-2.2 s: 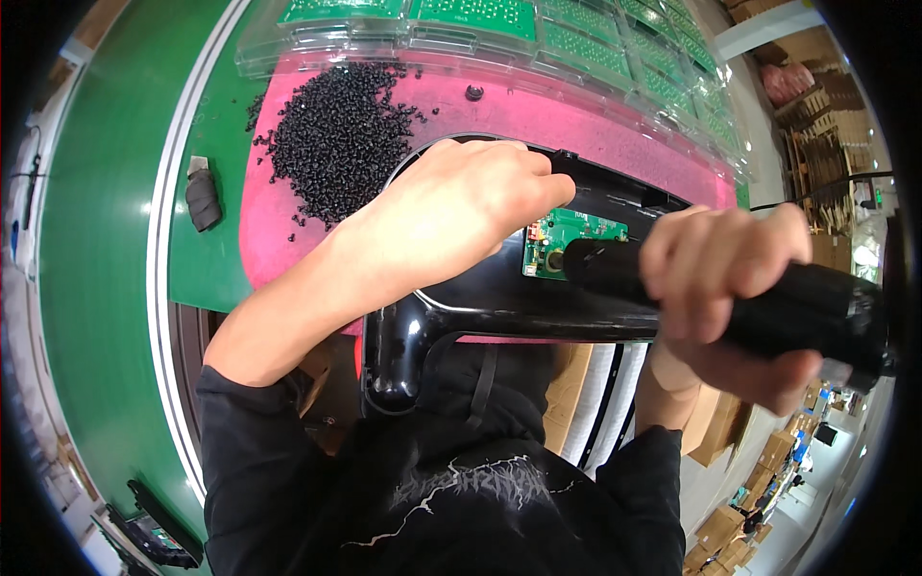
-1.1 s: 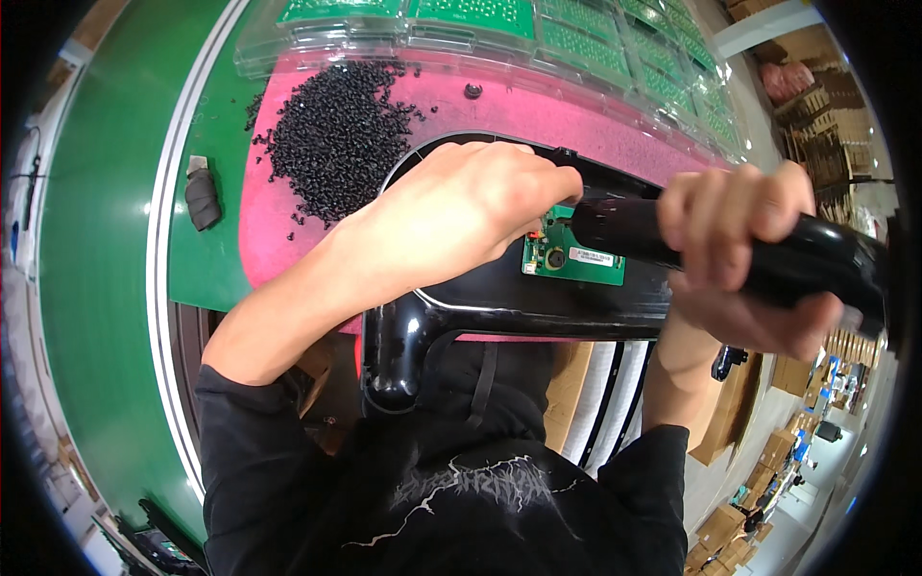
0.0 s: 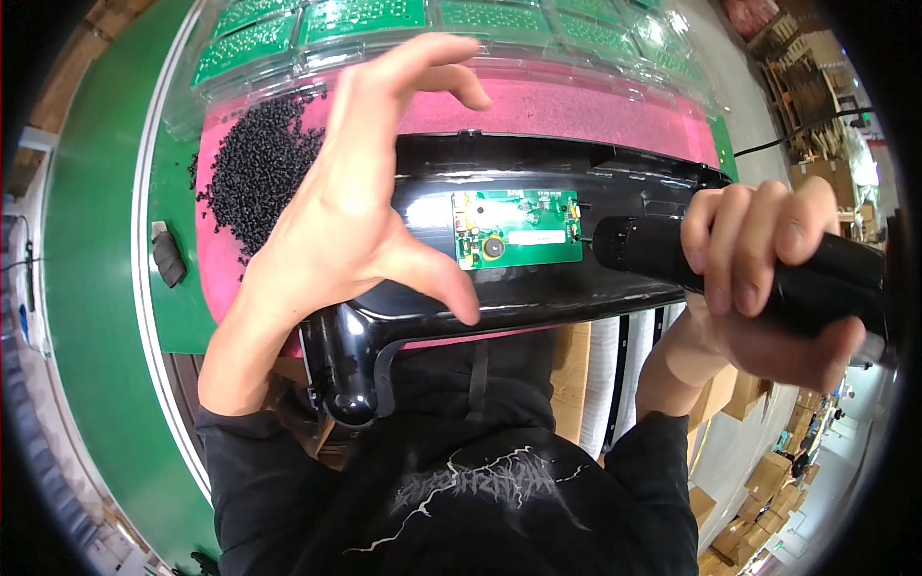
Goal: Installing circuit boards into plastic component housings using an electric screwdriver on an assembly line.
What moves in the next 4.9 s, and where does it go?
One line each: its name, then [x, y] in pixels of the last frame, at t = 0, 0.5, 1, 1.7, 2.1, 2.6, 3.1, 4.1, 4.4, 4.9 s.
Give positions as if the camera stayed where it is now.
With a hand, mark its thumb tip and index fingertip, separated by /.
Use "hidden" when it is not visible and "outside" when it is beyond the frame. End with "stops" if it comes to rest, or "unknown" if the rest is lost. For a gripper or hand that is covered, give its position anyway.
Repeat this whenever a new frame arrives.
black electric screwdriver: [735, 271] [730, 265] [718, 251] [725, 186] [692, 113] stops
black plastic housing: [511, 245] [511, 245] [505, 232] [516, 250] [599, 290] [27, 222] [73, 271] [80, 351] stops
black plastic housing: hidden hidden hidden hidden hidden hidden hidden [771, 377] [614, 275] [543, 240]
left hand: [501, 301]/[479, 61] [357, 111]/[373, 64] [415, 143]/[403, 127] [423, 172]/[413, 140] [395, 206]/[380, 192] [50, 338]/[51, 303] [69, 308]/[75, 289] [311, 182]/[270, 85] [569, 246]/[590, 157] [475, 142]/[457, 130]
right hand: [851, 377]/[799, 240] [807, 392]/[755, 239] [800, 368]/[763, 247] [794, 125]/[754, 106] [825, 353]/[843, 319] [644, 339]/[657, 327] [618, 373]/[635, 362] [797, 430]/[811, 425] [707, 247]/[738, 229] [417, 6]/outside

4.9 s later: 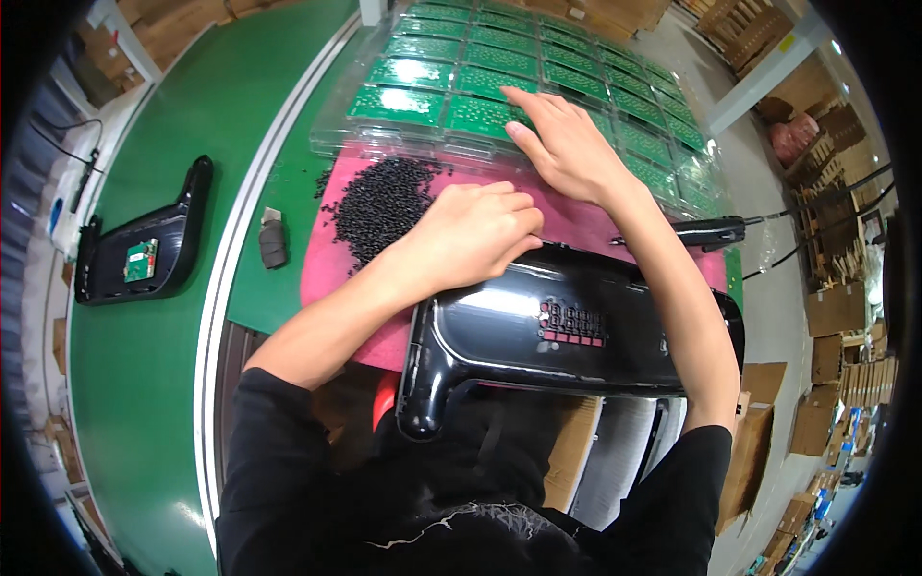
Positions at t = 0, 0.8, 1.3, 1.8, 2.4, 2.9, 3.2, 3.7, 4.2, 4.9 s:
black electric screwdriver: [699, 233] [699, 233] [699, 233] [699, 233] [699, 233] [699, 233] [699, 233] [699, 233] [701, 240] [715, 188]
green circuit board: [483, 115] [497, 114] [601, 244] [595, 343] [589, 364] [594, 299] [598, 304] [600, 299] [585, 278] [585, 278]
left hand: [534, 242]/[523, 231] [448, 107]/[414, 71] [540, 280]/[571, 189] [525, 352]/[575, 291] [522, 391]/[552, 324] [526, 329]/[554, 265] [524, 334]/[557, 269] [526, 333]/[564, 267] [470, 166]/[468, 149] [466, 167]/[462, 157]
right hand: [514, 130]/[514, 93] [522, 112]/[511, 91] [642, 256]/[649, 212] [630, 396]/[642, 331] [627, 414]/[638, 353] [626, 350]/[640, 293] [631, 353]/[641, 296] [633, 354]/[643, 296] [749, 233]/[759, 207] [751, 158]/[725, 126]

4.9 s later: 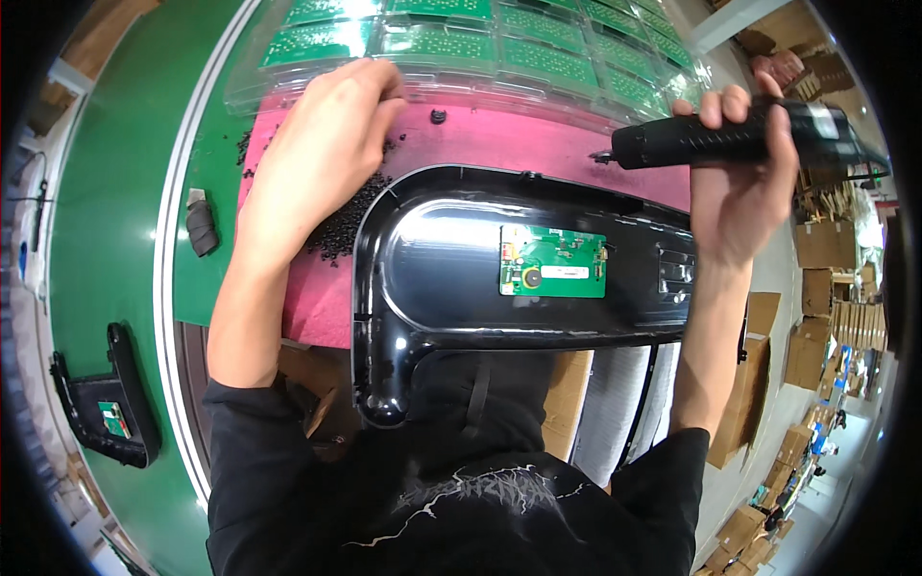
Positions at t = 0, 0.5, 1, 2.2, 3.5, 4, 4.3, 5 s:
black electric screwdriver: [728, 138] [714, 228] [711, 198] [719, 181] [663, 188] [643, 209] [657, 227] [712, 268]
green circuit board: [553, 262] [553, 262] [553, 262] [568, 242] [556, 258] stops
left hand: [396, 106]/[389, 93] [521, 214]/[527, 197] [513, 212]/[531, 193] [518, 257]/[520, 243] [503, 210]/[509, 195] [500, 225]/[489, 208] [509, 236]/[505, 215] [513, 207]/[515, 192]
right hand: [785, 125]/[753, 71] [864, 277]/[833, 191] [804, 186]/[755, 133] [750, 189]/[705, 145] [724, 185]/[658, 133] [727, 235]/[650, 144] [839, 344]/[802, 200] [820, 344]/[757, 217]

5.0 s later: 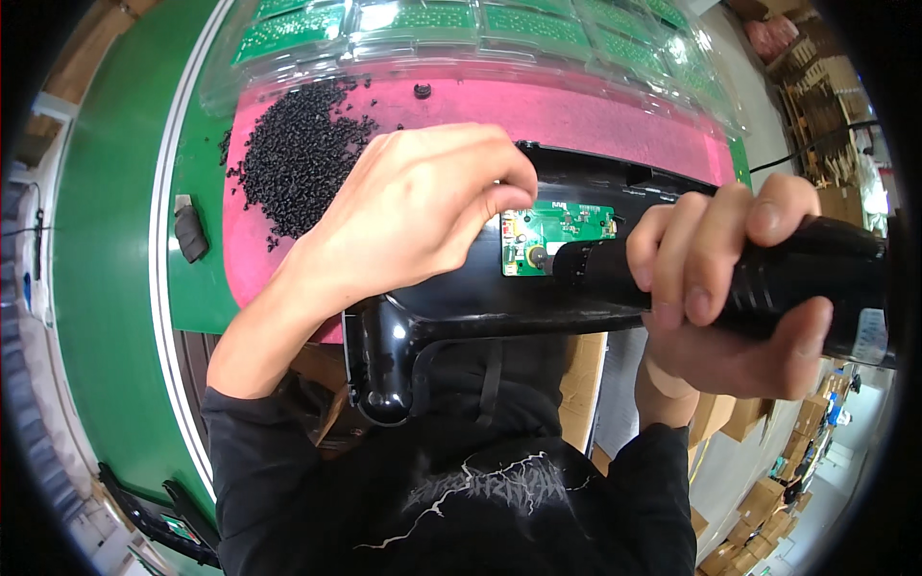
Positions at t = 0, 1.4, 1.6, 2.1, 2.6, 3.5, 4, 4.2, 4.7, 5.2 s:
black electric screwdriver: [720, 276] [744, 315] [768, 315] [761, 285] [739, 208] [706, 118] stops
black plastic housing: [540, 281] [540, 281] [540, 281] [540, 281] [540, 281] [477, 81] [55, 208] [49, 219] [69, 323] [69, 323]
black plastic housing: hidden hidden hidden hidden hidden [695, 361] [695, 361] [627, 355] [702, 409] [628, 290]
green circuit board: [558, 233] [558, 233] [558, 233] [561, 243] [569, 251] [243, 220] [131, 283] [108, 299] [73, 329] [73, 329]
left hand: [505, 197]/[506, 182] [524, 267]/[539, 247] [517, 276]/[557, 198] [493, 282]/[537, 204] [512, 201]/[519, 167] [244, 301]/[220, 287] [43, 302]/[50, 293] [48, 266]/[46, 258] [95, 159]/[98, 128] [523, 195]/[527, 141]
right hand: [833, 352]/[769, 208] [854, 449]/[865, 317] [842, 417]/[832, 291] [802, 335]/[765, 238] [800, 163]/[774, 152] outside [631, 342]/[627, 345] [587, 354]/[587, 359] [682, 397]/[685, 401] [596, 327]/[640, 283]

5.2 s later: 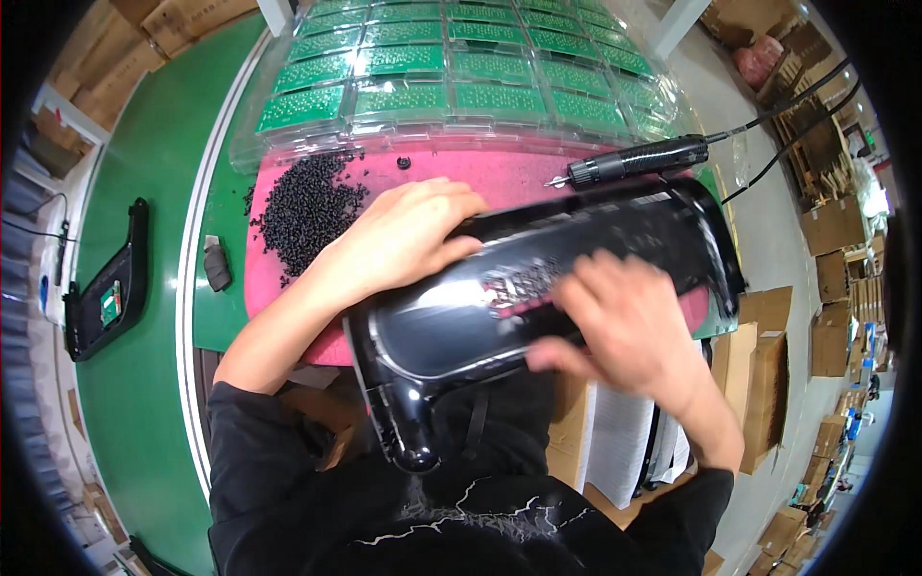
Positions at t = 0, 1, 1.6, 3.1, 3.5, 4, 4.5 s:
black electric screwdriver: [638, 160] [638, 160] [638, 160] [638, 160] [638, 160] [627, 152] [585, 108]
black plastic housing: [533, 288] [511, 269] [497, 264] stops
green circuit board: hidden [401, 93] [492, 178] [489, 239] [478, 236] [453, 214] [453, 214]
left hand: [478, 245]/[480, 204] [439, 202]/[454, 185] [419, 202]/[439, 123] [433, 284]/[460, 217] [448, 277]/[458, 213] [364, 187]/[369, 162] [368, 157]/[372, 145]
right hand: [544, 346]/[579, 304] [415, 90]/[419, 64] [545, 166]/[536, 126] [553, 282]/[555, 230] [564, 286]/[562, 219] [668, 129]/[677, 115] [650, 66]/[606, 44]

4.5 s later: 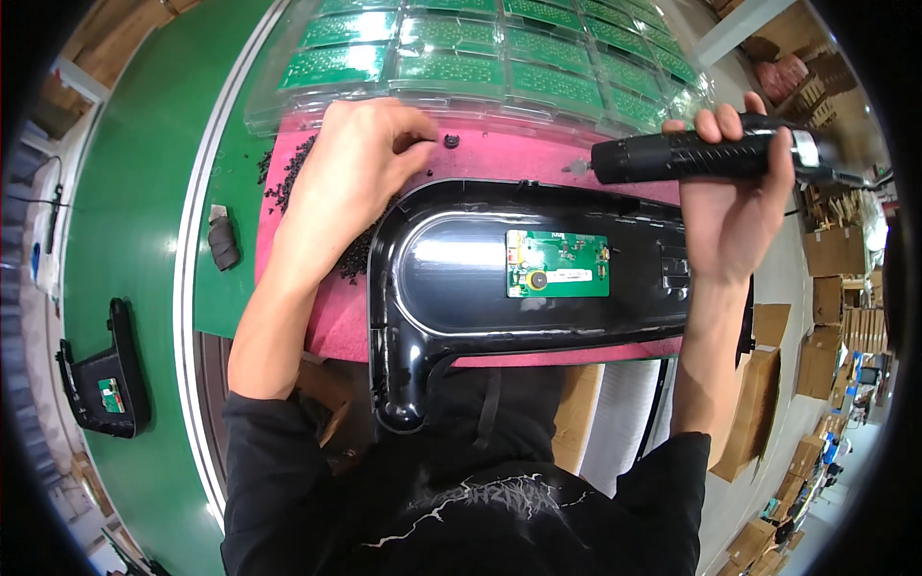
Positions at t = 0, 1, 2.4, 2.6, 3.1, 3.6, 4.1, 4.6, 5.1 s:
black electric screwdriver: [706, 154] [728, 260] [750, 214] [744, 196] [734, 225] [752, 272] [733, 284] [721, 282] [707, 263]
green circuit board: [558, 265] [558, 265] [569, 247] stops
left hand: [424, 152]/[429, 134] [527, 225]/[539, 204] [522, 265]/[525, 247] [509, 258]/[508, 242] [532, 248]/[542, 229] [541, 236]/[546, 225] [534, 250]/[545, 228] [526, 245]/[538, 223] [517, 238]/[526, 217]
right hand: [786, 140]/[742, 90] [856, 346]/[845, 259] [787, 206]/[766, 166] [769, 193]/[743, 160] [829, 241]/[796, 193] [868, 373]/[865, 302] [856, 410]/[862, 316] [837, 425]/[852, 315] [833, 422]/[845, 292]

